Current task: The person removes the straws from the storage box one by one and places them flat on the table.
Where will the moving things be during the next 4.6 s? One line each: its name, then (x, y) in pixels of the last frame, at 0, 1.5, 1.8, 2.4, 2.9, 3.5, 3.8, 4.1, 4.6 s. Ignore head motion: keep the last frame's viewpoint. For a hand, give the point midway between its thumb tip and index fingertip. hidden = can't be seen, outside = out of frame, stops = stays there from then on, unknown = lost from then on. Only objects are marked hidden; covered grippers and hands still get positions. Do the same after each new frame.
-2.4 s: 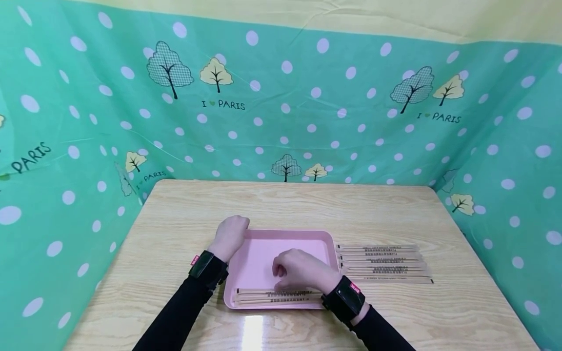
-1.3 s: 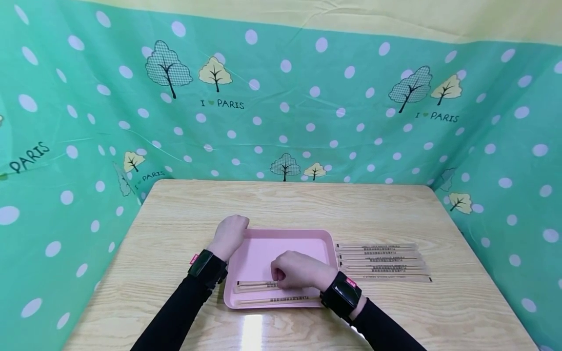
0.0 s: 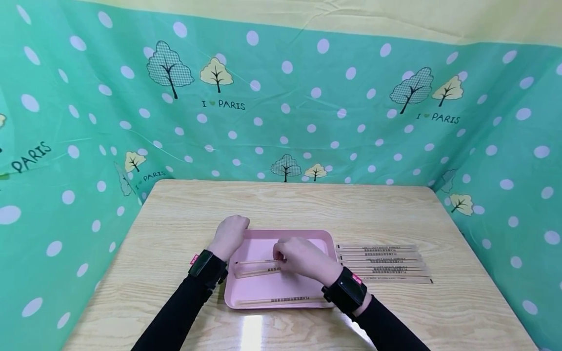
paper-wrapped straw: (282, 261) (360, 276) (383, 277) (388, 279) stops
right hand: (280, 265) (362, 282) (383, 284) (388, 288) (389, 290) (387, 287) (375, 279) (356, 269) (311, 253)

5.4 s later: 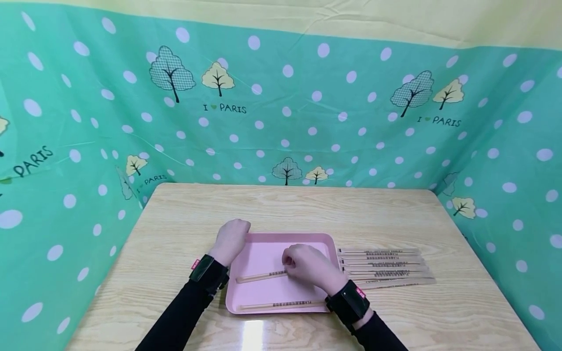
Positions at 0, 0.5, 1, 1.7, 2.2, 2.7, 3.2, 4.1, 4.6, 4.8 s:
paper-wrapped straw: (283, 274) (282, 275) (283, 274) (281, 271) (291, 260) (302, 266) (333, 278) (394, 289) stops
right hand: (287, 269) (290, 276) (291, 277) (292, 274) (301, 264) (312, 270) (344, 284) (405, 299) (403, 295) (403, 294)

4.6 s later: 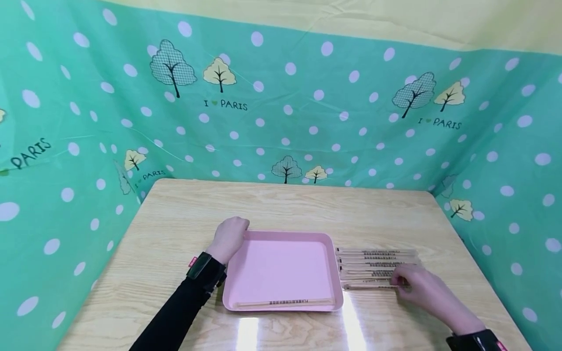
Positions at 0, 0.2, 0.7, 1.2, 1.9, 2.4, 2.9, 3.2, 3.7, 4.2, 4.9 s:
paper-wrapped straw: (284, 302) (284, 302) (284, 302) (284, 302) (284, 302) (284, 302) (284, 302) (284, 302) (284, 302) (283, 304) (286, 283)
right hand: (400, 295) (399, 294) (395, 293) (377, 274) (322, 259) (295, 261) (285, 262) (282, 275) (283, 294) (285, 301) (288, 286)

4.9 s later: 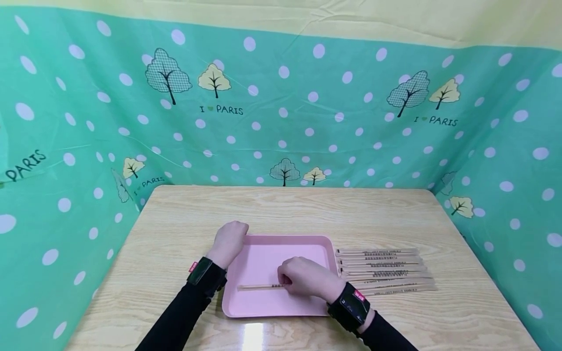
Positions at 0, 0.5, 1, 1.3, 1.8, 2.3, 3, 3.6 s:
paper-wrapped straw: (285, 286) (284, 285) (290, 267) (297, 270) (341, 275) (384, 288) (393, 295) (394, 293)
right hand: (288, 289) (288, 288) (298, 271) (305, 273) (345, 279) (387, 293) (397, 300) (395, 300)

